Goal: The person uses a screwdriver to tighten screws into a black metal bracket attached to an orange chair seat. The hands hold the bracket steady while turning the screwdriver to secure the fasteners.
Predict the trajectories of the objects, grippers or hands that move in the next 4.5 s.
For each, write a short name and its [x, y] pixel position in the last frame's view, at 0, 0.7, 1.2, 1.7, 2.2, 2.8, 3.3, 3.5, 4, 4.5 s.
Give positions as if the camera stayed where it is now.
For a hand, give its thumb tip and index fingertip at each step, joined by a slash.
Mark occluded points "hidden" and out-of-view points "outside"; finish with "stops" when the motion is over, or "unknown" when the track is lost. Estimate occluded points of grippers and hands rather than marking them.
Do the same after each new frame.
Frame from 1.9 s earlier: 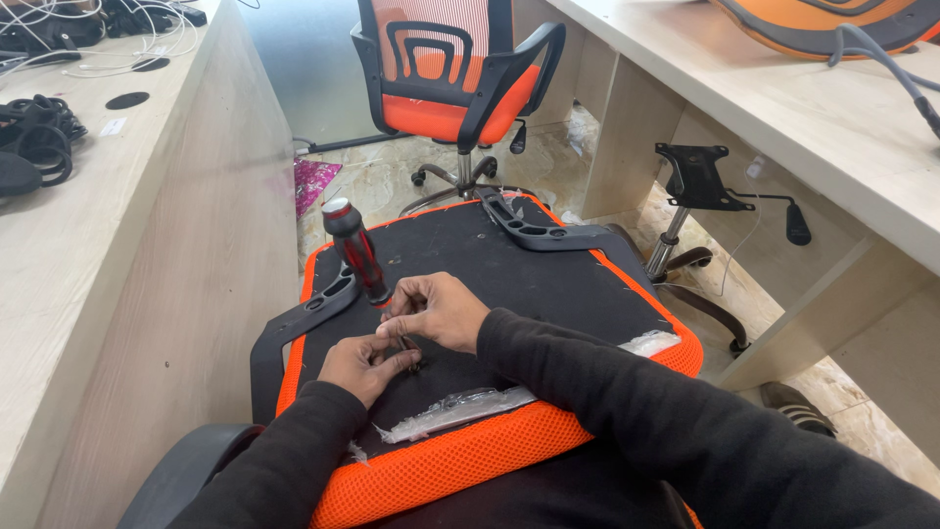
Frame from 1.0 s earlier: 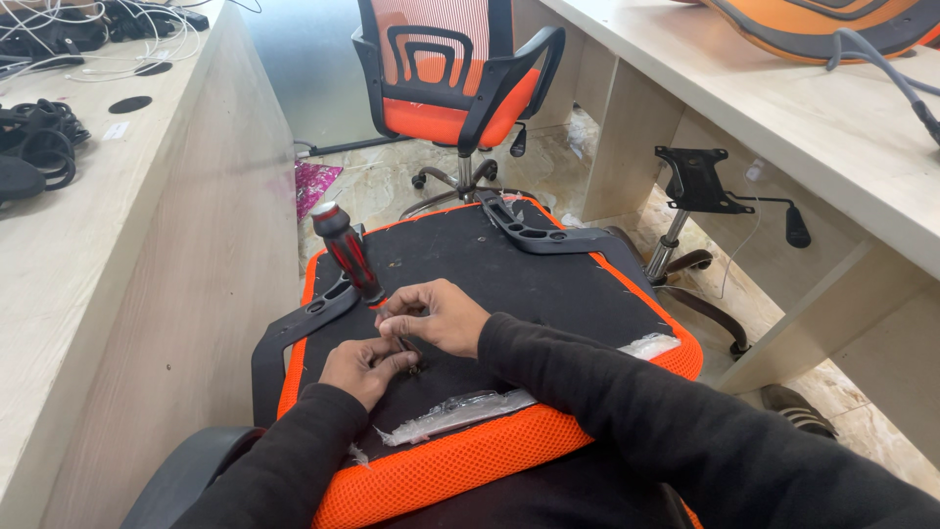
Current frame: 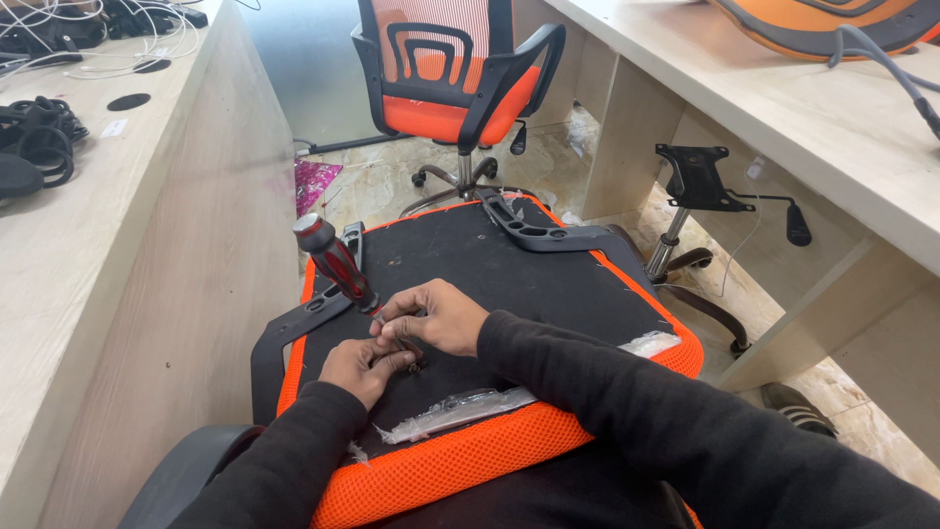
red and black screwdriver: [348, 278] [361, 274] [364, 266] [356, 271] [360, 273] [361, 271] [361, 269] [361, 271] [358, 279] [366, 272]

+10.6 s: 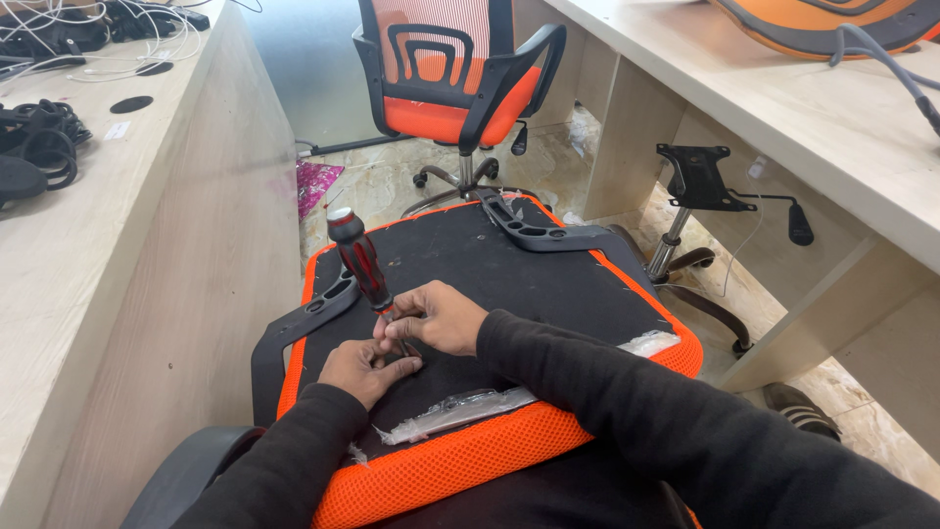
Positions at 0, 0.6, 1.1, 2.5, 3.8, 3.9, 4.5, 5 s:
red and black screwdriver: [366, 272] [367, 281] [363, 269] [377, 272] [373, 277] [371, 275] [419, 226] [548, 219]
right hand: [386, 333]/[378, 333] [387, 345]/[395, 336] [384, 328]/[378, 329] [386, 339]/[398, 329] [381, 314]/[367, 306] [377, 317]/[375, 303] [432, 242]/[435, 250] [560, 233]/[575, 237]

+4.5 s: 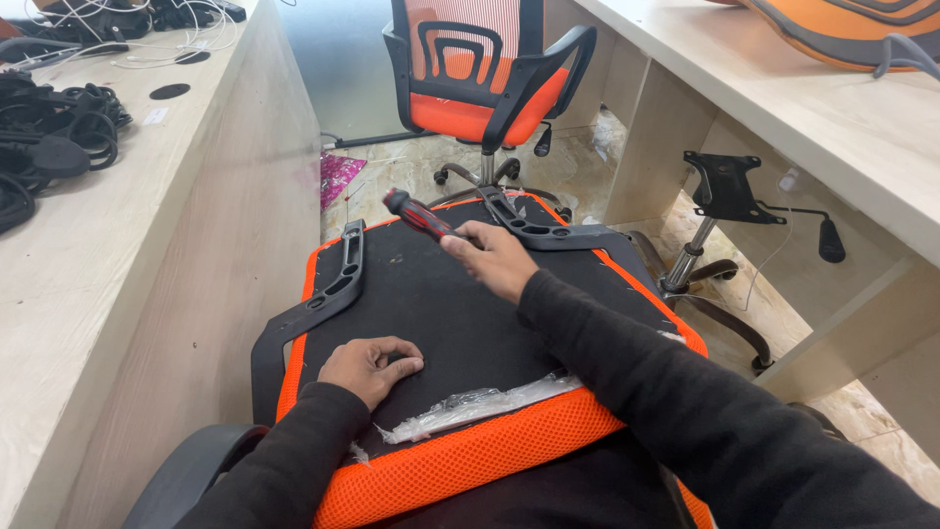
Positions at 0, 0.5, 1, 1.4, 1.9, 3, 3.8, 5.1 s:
red and black screwdriver: [432, 225] [564, 223] [605, 239] [605, 240] [573, 201] [544, 225] [545, 220] [536, 221]
left hand: [419, 365]/[417, 363] [423, 356]/[420, 360] [450, 345]/[442, 347] [560, 297]/[550, 297] [547, 299]/[548, 309] [553, 324]/[551, 324] [562, 322]/[545, 315] [561, 321]/[544, 321]
right hand: [445, 242]/[447, 249] [575, 239]/[590, 243] [610, 252]/[618, 272] [613, 252]/[624, 279] [568, 217]/[555, 219] [536, 245]/[524, 245] [546, 233]/[535, 237] [540, 248]/[522, 240]

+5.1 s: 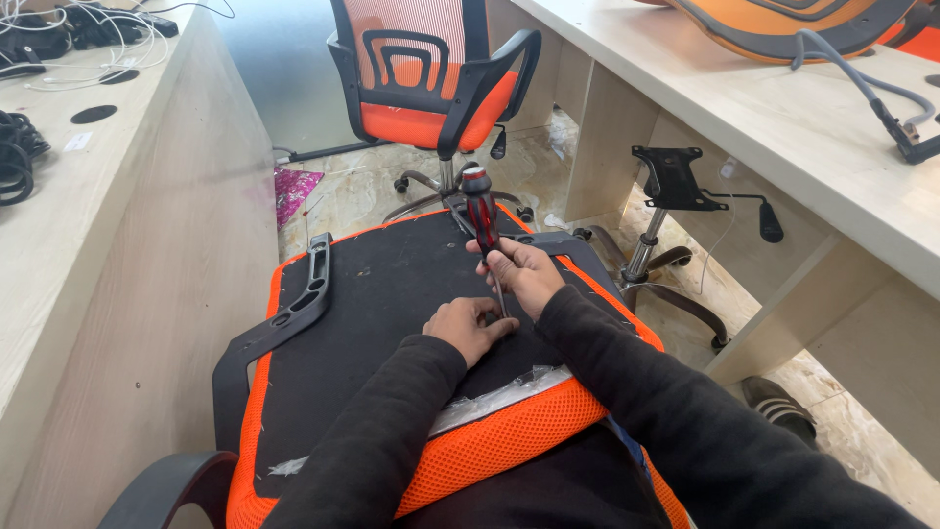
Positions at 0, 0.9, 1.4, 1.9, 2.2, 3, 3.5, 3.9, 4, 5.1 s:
right hand: [490, 253]/[474, 247] [490, 259]/[487, 248] [501, 247]/[488, 247] [494, 257]/[492, 248] stops

